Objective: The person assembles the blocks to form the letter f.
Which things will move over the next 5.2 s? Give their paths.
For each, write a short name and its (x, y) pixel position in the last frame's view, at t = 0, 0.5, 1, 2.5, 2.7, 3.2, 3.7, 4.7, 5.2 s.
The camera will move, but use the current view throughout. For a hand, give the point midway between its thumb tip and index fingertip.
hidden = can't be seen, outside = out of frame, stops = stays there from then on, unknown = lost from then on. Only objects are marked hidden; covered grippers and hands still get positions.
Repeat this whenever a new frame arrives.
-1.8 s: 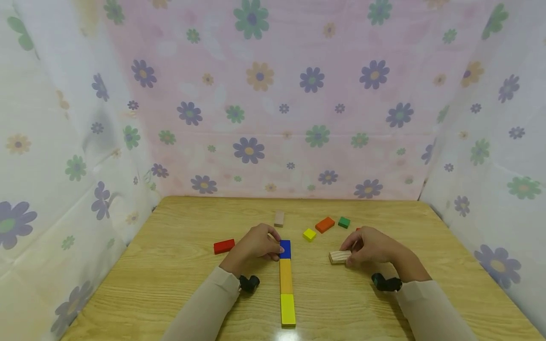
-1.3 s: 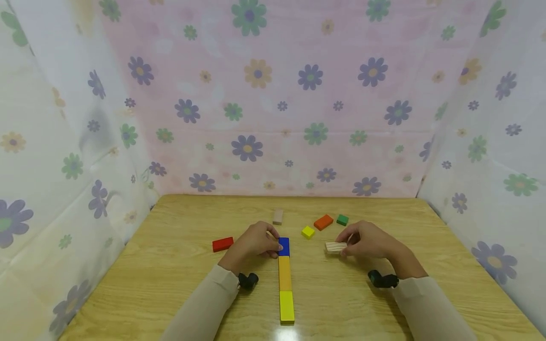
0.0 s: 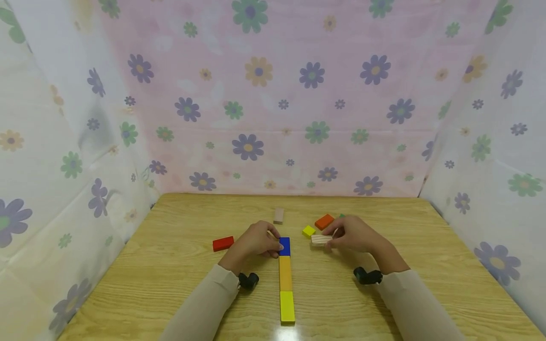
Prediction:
striped natural wood block: (322, 241) (316, 240) (310, 241) (300, 243) stops
right hand: (329, 241) (324, 241) (318, 241) (308, 245) stops

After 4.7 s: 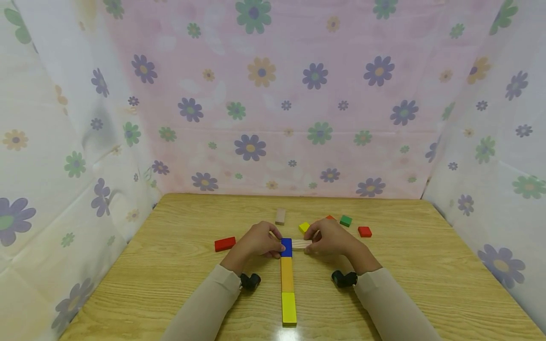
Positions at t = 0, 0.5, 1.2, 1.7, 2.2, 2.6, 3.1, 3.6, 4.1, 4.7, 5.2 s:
left hand: (289, 246) (289, 246) (289, 246) (289, 246) (289, 246) (289, 246) (289, 246) (289, 246) (288, 242) (270, 232) (245, 232)

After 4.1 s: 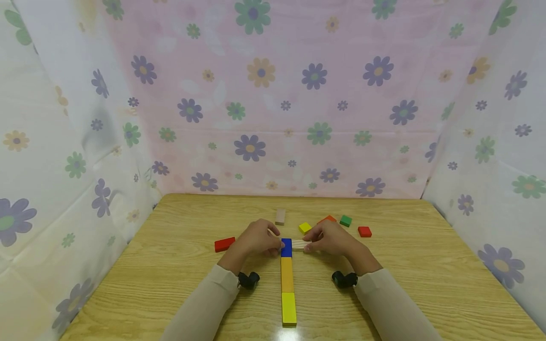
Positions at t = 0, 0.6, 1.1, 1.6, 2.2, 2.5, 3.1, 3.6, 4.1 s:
left hand: (287, 242) (270, 232) (245, 232) (234, 239) (232, 242) (232, 243) stops

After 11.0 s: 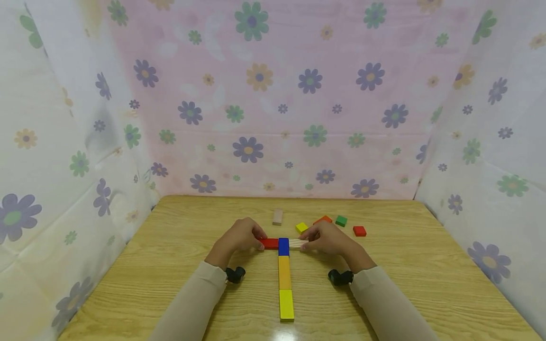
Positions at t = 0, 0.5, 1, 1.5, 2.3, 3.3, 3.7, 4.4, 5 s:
right hand: (305, 245) (305, 245) (304, 244) (300, 234) (287, 215) (284, 219) (285, 219) (290, 222) (289, 224)

